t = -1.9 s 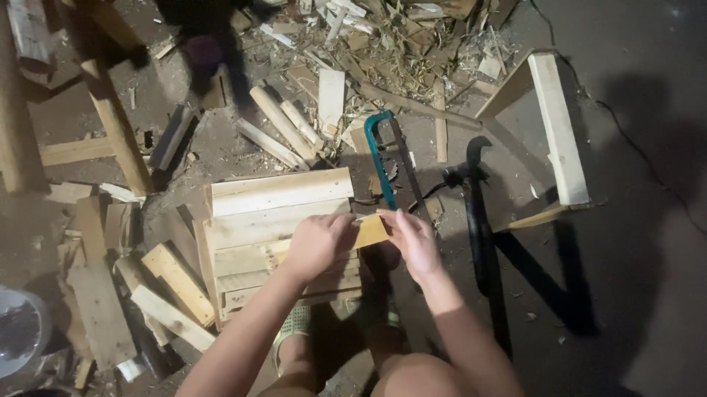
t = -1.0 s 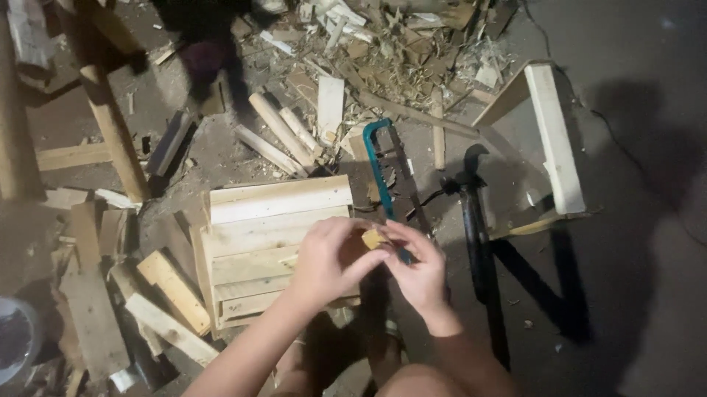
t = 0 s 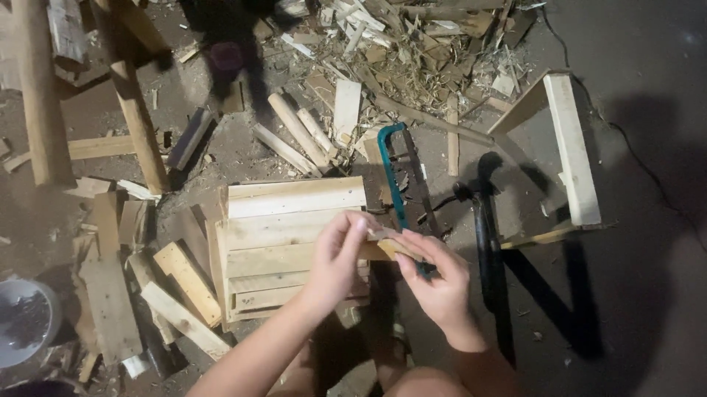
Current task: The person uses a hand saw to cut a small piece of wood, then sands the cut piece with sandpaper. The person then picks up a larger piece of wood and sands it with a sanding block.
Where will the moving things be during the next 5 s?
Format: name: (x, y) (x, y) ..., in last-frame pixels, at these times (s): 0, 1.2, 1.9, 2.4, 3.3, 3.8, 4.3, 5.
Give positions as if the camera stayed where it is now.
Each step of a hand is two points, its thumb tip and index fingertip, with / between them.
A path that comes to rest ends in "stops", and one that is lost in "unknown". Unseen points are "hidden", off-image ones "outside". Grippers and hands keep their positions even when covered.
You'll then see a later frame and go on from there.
yellowish wooden slat: (376, 250) (354, 241) (350, 238) (353, 237) (335, 250) (335, 250) (341, 242) (343, 242)
teal hacksaw: (398, 193) (398, 193) (396, 212) (401, 210) (405, 209) (409, 212) stops
left hand: (364, 224)/(375, 230) (329, 261)/(337, 238) (325, 257)/(316, 240) (328, 252)/(314, 229) (273, 220)/(259, 188) (228, 206)/(222, 205) (333, 273)/(316, 236) (332, 272)/(314, 236)
right hand: (398, 263)/(408, 232) (412, 230)/(408, 224) (418, 270)/(420, 272) (408, 279)/(418, 272) (417, 282)/(427, 272) (427, 284)/(438, 273) (422, 266)/(425, 267) (400, 234)/(400, 235)

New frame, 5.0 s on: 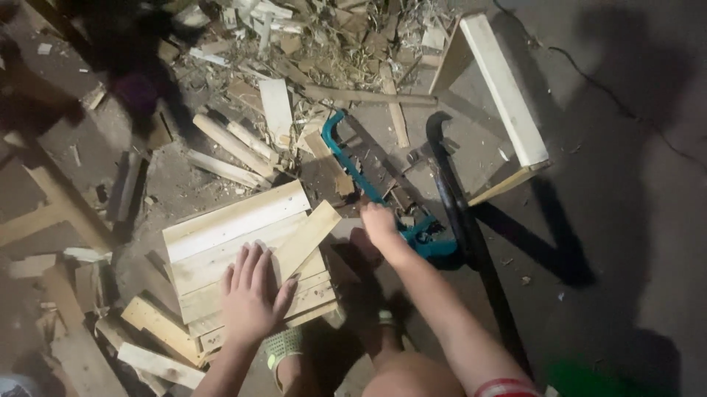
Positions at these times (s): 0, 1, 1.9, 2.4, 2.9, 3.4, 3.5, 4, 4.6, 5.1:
yellowish wooden slat: (300, 245) (293, 257) (298, 259) (303, 261) (305, 269) (320, 277) stops
teal hacksaw: (376, 190) (394, 179) (412, 180) (410, 173) (392, 175) (384, 175) (386, 174) (382, 190) (397, 199) (400, 200)
yellow-handled paintbrush: hidden (422, 199) (445, 199) (445, 194) (414, 197) (404, 205) (402, 208) (385, 238) (352, 175) (353, 213)
left hand: (293, 280)/(266, 250) (287, 260)/(292, 245) (300, 273)/(301, 266) (302, 280)/(302, 271) (334, 265)/(335, 253) (358, 220)/(357, 188) (363, 232)/(357, 203) (370, 228)/(368, 216) (332, 194)/(335, 191) (305, 189)/(307, 204)
right hand: (369, 213)/(370, 214) (437, 194)/(438, 191) (462, 186)/(472, 181) (463, 180)/(474, 182) (448, 187)/(458, 195) (433, 200)/(433, 202) (430, 203)/(429, 205) (388, 249)/(381, 257) (409, 259)/(410, 262) (429, 259)/(435, 259)

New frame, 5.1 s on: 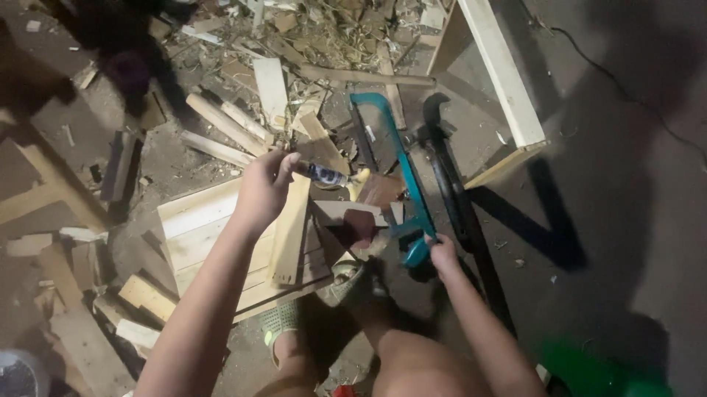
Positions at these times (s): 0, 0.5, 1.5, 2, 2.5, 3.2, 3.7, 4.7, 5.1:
yellowish wooden slat: (289, 229) (289, 229) (257, 228) (254, 238) (245, 251) (275, 244) (248, 276) (204, 275) (238, 253)
teal hacksaw: (398, 176) (360, 172) stops
yellow-handled paintbrush: (345, 180) (312, 201) (312, 139) (297, 163) (228, 210) (309, 140) (291, 177) (409, 157) (364, 165)
left hand: (296, 155)/(299, 171) (266, 177)/(264, 187) (278, 285)/(280, 262) (274, 289)/(271, 261) (269, 288)/(269, 268) (264, 288)/(264, 284) (230, 321)/(235, 306) (141, 314)/(144, 307) (180, 286)/(182, 279)
right hand: (426, 235)/(433, 237) (343, 218)/(348, 186) (304, 142)/(306, 139) (288, 153)/(297, 161) (219, 209)/(228, 216) (301, 127)/(303, 140) (266, 175)/(286, 171) (418, 150)/(416, 161) (357, 155)/(349, 156)

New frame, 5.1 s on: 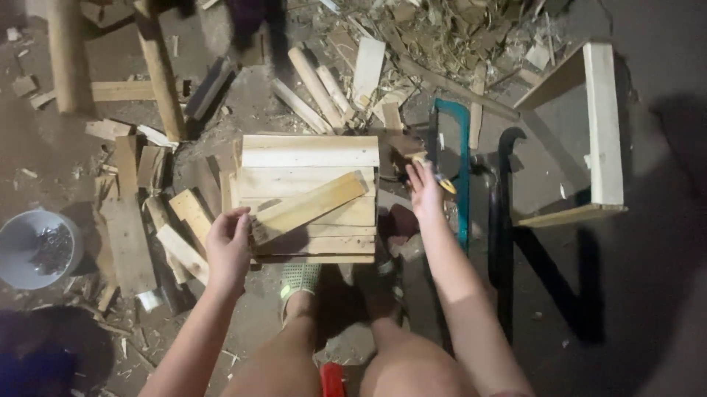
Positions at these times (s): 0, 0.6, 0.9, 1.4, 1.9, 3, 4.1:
yellow-handled paintbrush: (429, 171) (413, 181) stops
reddish sandpaper piece: (402, 221) (397, 208) (397, 219) (403, 202) (311, 228) (311, 229) (364, 211)
thin brown wooden slat: (226, 192) (226, 192) (226, 192) (226, 192) (226, 192) (219, 225) (232, 228)
left hand: (246, 217)/(249, 212) (270, 223)/(249, 205) (270, 232)/(253, 214) (179, 288)/(183, 284) (214, 251)/(210, 250) (232, 269)/(234, 275) (240, 247)/(236, 236)
right hand: (431, 160)/(419, 158) (394, 219)/(400, 203) (399, 213)/(410, 211) (432, 190)/(427, 177) (359, 231)/(354, 208) (353, 240)/(348, 215) (378, 208)/(383, 206)

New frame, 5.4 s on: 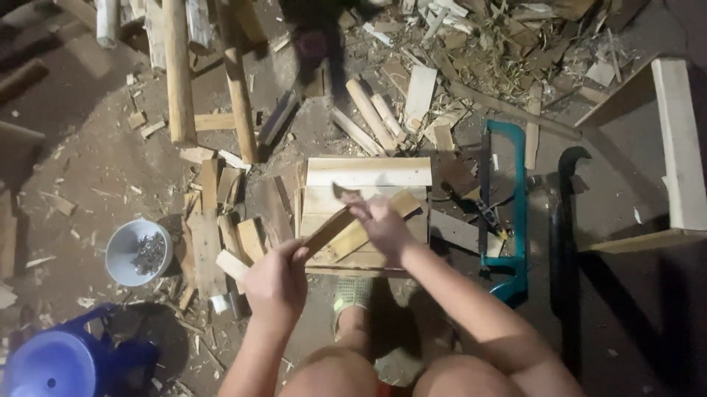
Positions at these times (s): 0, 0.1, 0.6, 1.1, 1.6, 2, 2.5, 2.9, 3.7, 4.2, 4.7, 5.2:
reddish sandpaper piece: (346, 193) (323, 201) (329, 200) (376, 181) (375, 183) (374, 180) (379, 177) (378, 174) (364, 164) (353, 169) (369, 168) (343, 214)
thin brown wooden slat: (328, 230) (325, 229) (326, 232) (338, 220) (337, 216) (300, 205) (323, 199) (329, 204) (335, 220) (316, 226) (331, 227) (352, 225)
left hand: (307, 245)/(305, 242) (303, 243)/(303, 237) (304, 243)/(306, 242) (316, 259)/(309, 200) (299, 242)/(310, 226) (294, 206)/(281, 173) (312, 200)/(285, 200) (311, 212)/(283, 222) (322, 242)/(304, 242) (294, 253)/(282, 248) (307, 261)/(289, 259) (325, 277)/(316, 270)
right hand: (347, 209)/(340, 205) (334, 222)/(318, 218) (337, 219)/(325, 212) (383, 204)/(373, 184) (384, 207)/(373, 189) (380, 202)/(369, 191) (387, 188)/(374, 182) (379, 193)/(378, 192) (369, 186)/(361, 172) (362, 197)/(352, 182) (376, 189)/(368, 179) (357, 228)/(347, 218)

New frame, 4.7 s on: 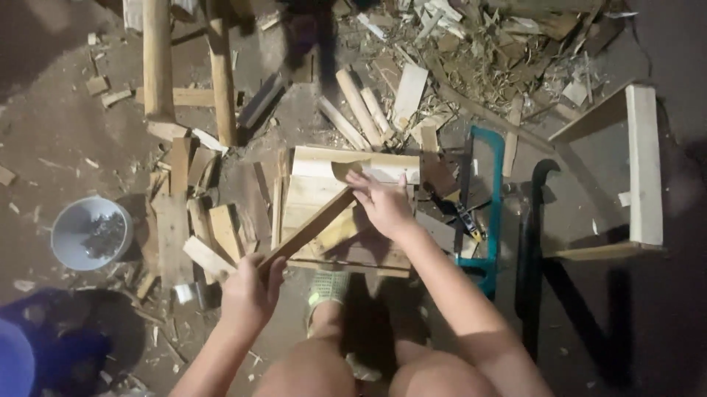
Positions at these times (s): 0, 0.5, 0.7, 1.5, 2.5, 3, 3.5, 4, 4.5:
reddish sandpaper piece: (349, 171) (319, 216) (356, 186) (392, 169) (352, 206) (335, 216) (354, 198) (360, 170) (383, 170)
thin brown wooden slat: (308, 228) (329, 228) (325, 234) (334, 224) (337, 228) (339, 221) (338, 221) (330, 209) (347, 213)
left hand: (278, 262)/(260, 259) (296, 279)/(287, 272) (294, 281)/(290, 268) (297, 262)/(282, 268) (300, 262)/(295, 251) (299, 253)/(297, 241) (307, 247)/(297, 243) (310, 229)/(289, 228) (329, 248)/(318, 254)
right hand: (355, 193)/(347, 183) (333, 231)/(323, 220) (362, 204)/(355, 192) (384, 189)/(384, 176) (361, 225)/(353, 219) (353, 242)/(341, 234) (366, 223)/(357, 214) (359, 187)/(349, 177) (388, 200)/(379, 183)

